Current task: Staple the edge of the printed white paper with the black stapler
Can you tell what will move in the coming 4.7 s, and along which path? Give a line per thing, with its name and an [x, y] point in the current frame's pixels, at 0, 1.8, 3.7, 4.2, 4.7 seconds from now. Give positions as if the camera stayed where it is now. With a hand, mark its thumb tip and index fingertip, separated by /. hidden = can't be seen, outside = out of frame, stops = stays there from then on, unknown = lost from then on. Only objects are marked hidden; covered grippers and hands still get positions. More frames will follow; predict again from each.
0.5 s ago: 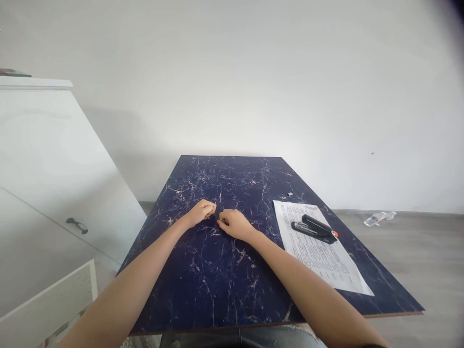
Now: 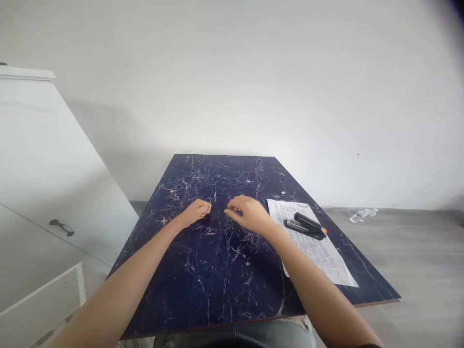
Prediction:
black stapler: [305, 226] [305, 226] [305, 226] [305, 226] [186, 225]
left hand: [208, 210]/[202, 214] outside unknown
right hand: [227, 212]/[230, 213] [225, 203]/[226, 197] [208, 191]/[212, 196] [235, 201]/[240, 206] [194, 241]/[193, 222]

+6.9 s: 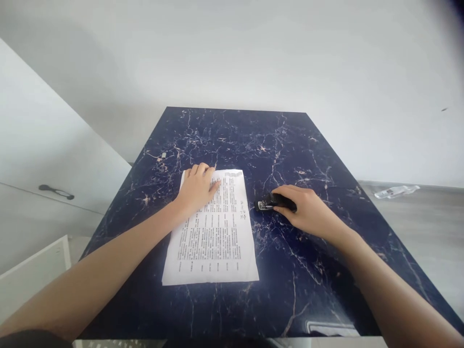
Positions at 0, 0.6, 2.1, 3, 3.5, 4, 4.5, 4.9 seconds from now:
black stapler: [278, 203] [273, 206] [275, 208] [268, 205] [268, 207] [265, 208] stops
left hand: [219, 181]/[216, 171] [214, 175]/[213, 172] [240, 208]/[244, 200] [247, 234]/[254, 214] [245, 234]/[254, 213] [246, 235]/[257, 216] [247, 234]/[255, 216] [247, 233]/[254, 214]
right hand: [278, 205]/[271, 199] [274, 206]/[263, 200] [268, 208]/[260, 201] [271, 208]/[261, 196] [267, 212]/[256, 193] [264, 211]/[254, 193] stops

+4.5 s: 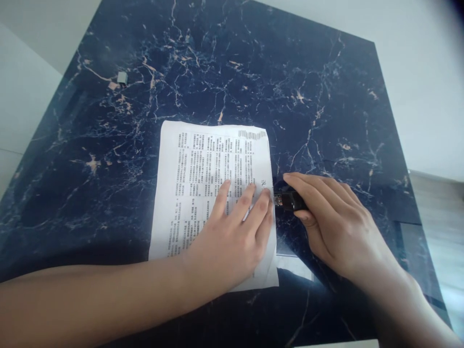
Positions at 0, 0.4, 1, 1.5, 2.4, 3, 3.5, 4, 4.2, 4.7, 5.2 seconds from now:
black stapler: [294, 201] [292, 201] [292, 200] [292, 200] [291, 200] [286, 198] [281, 199] [293, 198] [294, 198] [300, 192] [300, 192]
right hand: [295, 210]/[284, 178] [294, 209]/[284, 180] [294, 208]/[283, 181] [294, 207]/[283, 180] [295, 208]/[282, 183] [290, 207]/[279, 182] [288, 206]/[275, 179] [305, 204]/[290, 188] [316, 203]/[296, 189] [325, 201]/[309, 188] [325, 200]/[310, 189]

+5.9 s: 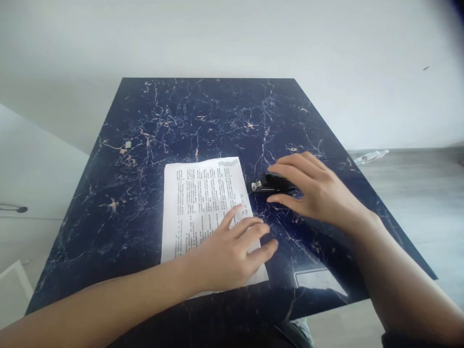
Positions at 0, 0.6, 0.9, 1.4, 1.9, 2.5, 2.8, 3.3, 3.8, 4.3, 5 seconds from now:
black stapler: [276, 185] [277, 184] [277, 184] [277, 184] [279, 185] [241, 168] [223, 180] [219, 182] [216, 184] [227, 179] [215, 191]
left hand: [254, 252]/[273, 244] [231, 205]/[231, 186] [227, 209]/[248, 198] [227, 212]/[251, 202] [231, 210]/[251, 201] [224, 195]/[238, 200] [162, 173]/[167, 175] [163, 165]/[172, 160] [158, 163]/[168, 159] [149, 163]/[166, 156] [162, 164]/[176, 162]
right hand: [274, 192]/[268, 172] [311, 285]/[293, 270] [368, 306]/[360, 313] [310, 212]/[310, 215] [282, 194]/[277, 180] [240, 179]/[238, 168] [230, 186]/[228, 176] [243, 172]/[230, 167] [236, 176]/[230, 169] [244, 187]/[237, 173] [242, 197]/[228, 193]

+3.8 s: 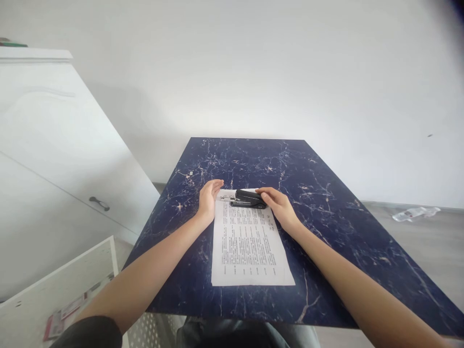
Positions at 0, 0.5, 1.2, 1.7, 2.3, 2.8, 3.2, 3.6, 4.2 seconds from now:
black stapler: [248, 199] [256, 194] [251, 197] [249, 203] [257, 205] stops
left hand: [215, 183]/[220, 182] [214, 181]/[222, 179] [218, 183]/[225, 183] [229, 198]/[226, 192] [253, 218]/[251, 212] [256, 221]/[253, 214] [209, 180]/[209, 188] [189, 171]/[189, 183] [193, 181]/[197, 175]
right hand: [261, 197]/[257, 193] [266, 202]/[262, 193] [265, 208]/[257, 202] [251, 214]/[258, 209] [253, 224]/[245, 217] [257, 223]/[249, 218] [312, 183]/[311, 173] [313, 185]/[314, 180] [311, 186]/[314, 179]

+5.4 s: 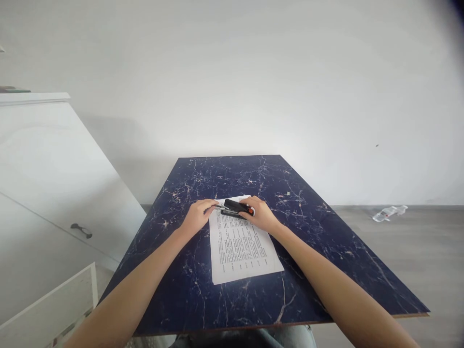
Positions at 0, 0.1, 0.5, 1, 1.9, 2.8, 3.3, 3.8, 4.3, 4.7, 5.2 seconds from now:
black stapler: [236, 209] [236, 209] [236, 208] [236, 208] [237, 210] [236, 209] [235, 209] [235, 209] [234, 209] [263, 202] [281, 204]
left hand: [214, 206]/[219, 204] [218, 208]/[223, 208] [217, 207]/[221, 206] [217, 206]/[221, 206] [212, 212]/[211, 204] [223, 216]/[222, 201] [216, 212]/[221, 207] [218, 212]/[220, 208] stops
right hand: [241, 212]/[239, 206] [241, 212]/[239, 206] [241, 212]/[238, 206] [241, 212]/[238, 206] [242, 218]/[240, 206] [241, 218]/[241, 201] [238, 216]/[237, 200] [238, 211]/[233, 200] [235, 212]/[230, 200] [264, 205]/[259, 197] [278, 207]/[276, 199]

